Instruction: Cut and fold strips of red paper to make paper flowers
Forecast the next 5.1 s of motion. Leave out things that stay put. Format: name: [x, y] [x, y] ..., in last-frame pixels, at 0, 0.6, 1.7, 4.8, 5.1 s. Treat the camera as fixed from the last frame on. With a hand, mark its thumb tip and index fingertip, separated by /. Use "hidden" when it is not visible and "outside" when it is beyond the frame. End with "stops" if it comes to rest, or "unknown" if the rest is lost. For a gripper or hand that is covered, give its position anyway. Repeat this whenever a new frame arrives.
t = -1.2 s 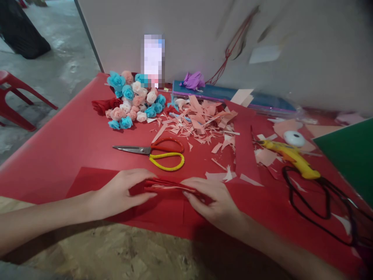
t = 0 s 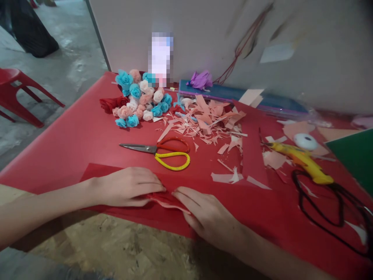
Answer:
large red paper sheet: [175, 204] [175, 204] [175, 204] [194, 205] [180, 162]
small stack of folded red paper: [167, 201] [177, 187] [184, 197] hidden hidden
left hand: [153, 196]/[165, 190] [164, 195]/[172, 171] [163, 196]/[176, 192] [140, 174]/[146, 176] [151, 144]/[156, 145]
right hand: [186, 202]/[173, 195] [190, 190]/[180, 183] [193, 200]/[186, 193] unknown

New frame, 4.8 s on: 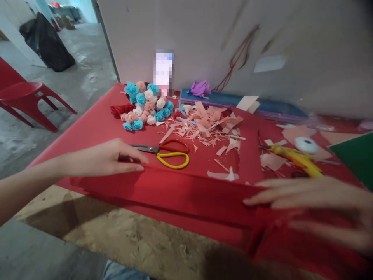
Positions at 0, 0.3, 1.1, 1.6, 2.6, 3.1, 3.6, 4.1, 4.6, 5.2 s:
large red paper sheet: [189, 194] [179, 160] [187, 181] [190, 188] [177, 189] [173, 187] [173, 187] [175, 187] [174, 188] [177, 186]
small stack of folded red paper: hidden hidden [252, 234] [236, 248] [191, 179] [174, 167] stops
left hand: [143, 166]/[148, 169] [154, 144]/[158, 146] [159, 173]/[162, 178] [159, 169]/[173, 163] [168, 130]/[168, 134] [168, 129]/[170, 134] [171, 133]/[178, 134] [148, 221]/[163, 212] [153, 173]/[153, 179] [167, 137]/[172, 133]

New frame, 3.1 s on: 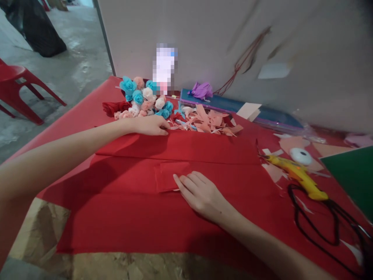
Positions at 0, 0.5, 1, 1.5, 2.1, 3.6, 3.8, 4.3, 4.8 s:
large red paper sheet: [169, 198] [170, 199] [170, 197] [171, 201] [173, 196] [178, 206] [178, 206] [172, 199] [172, 198]
left hand: [167, 133]/[168, 138] [170, 139]/[178, 140] [139, 239]/[157, 228] [148, 185]/[148, 190] [165, 142]/[170, 137] [163, 198]/[164, 194] [162, 193]/[165, 194] [149, 170]/[158, 159] [132, 195]/[144, 194]
right hand: [185, 185]/[175, 177] [180, 187]/[171, 176] [179, 186]/[170, 178] [174, 188]/[171, 182] [174, 179]/[171, 179] [202, 189]/[190, 185] [184, 182]/[181, 161] [182, 186]/[182, 163] [198, 202]/[188, 192]

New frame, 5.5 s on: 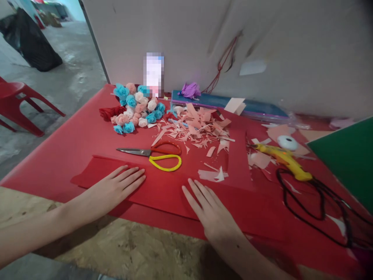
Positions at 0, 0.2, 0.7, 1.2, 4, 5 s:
large red paper sheet: [168, 194] [168, 194] [167, 194] [172, 201] [182, 198] [182, 198]
black glue gun power cord with plug: [309, 199] [309, 199] [309, 199] [309, 199] [328, 204] [337, 209]
left hand: [121, 185]/[144, 180] [123, 187]/[144, 180] [132, 200]/[147, 178] [149, 213]/[167, 188] outside outside
right hand: [209, 209]/[183, 187] [210, 207]/[184, 187] [195, 211]/[190, 187] [182, 218]/[179, 186] outside outside

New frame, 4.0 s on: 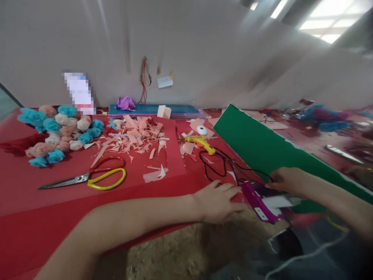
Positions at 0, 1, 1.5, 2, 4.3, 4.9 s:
large red paper sheet: [117, 214] [117, 214] [117, 214] [117, 214] [132, 215] [129, 198]
black glue gun power cord with plug: [224, 166] [227, 167] [218, 165] [214, 168] [204, 171] [204, 171]
left hand: [236, 214]/[247, 204] [245, 207]/[264, 204] [245, 208]/[264, 203] [152, 262]/[148, 266] [71, 244]/[95, 229] [117, 189]/[125, 185]
right hand: [267, 181]/[276, 186] [262, 189]/[280, 189] [229, 141]/[247, 146] [190, 126]/[195, 133] [202, 191]/[207, 183] [184, 138]/[188, 135]

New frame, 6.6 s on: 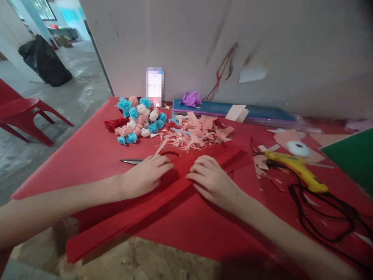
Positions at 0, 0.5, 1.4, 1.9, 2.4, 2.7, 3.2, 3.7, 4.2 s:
large red paper sheet: [172, 191] [178, 205] [166, 212] [165, 213] [163, 214] [159, 213] [156, 212] [155, 212] [166, 211]
small stack of folded red paper: hidden hidden [164, 181] [169, 184] [161, 186] [154, 190] [140, 194] [135, 194] hidden
left hand: [157, 173]/[173, 169] [164, 193]/[173, 176] [160, 166]/[170, 166] [170, 165]/[167, 174] [171, 166]/[167, 173] [170, 166]/[169, 172] [171, 165]/[169, 172] [172, 166]/[168, 173] [162, 186]/[168, 177]
right hand: [192, 177]/[186, 178] [212, 221]/[201, 220] [174, 202]/[174, 182] [183, 194]/[187, 168] [174, 194]/[174, 173] [164, 200]/[166, 172] [152, 203]/[155, 174] [151, 191]/[144, 186] [175, 244]/[169, 243]

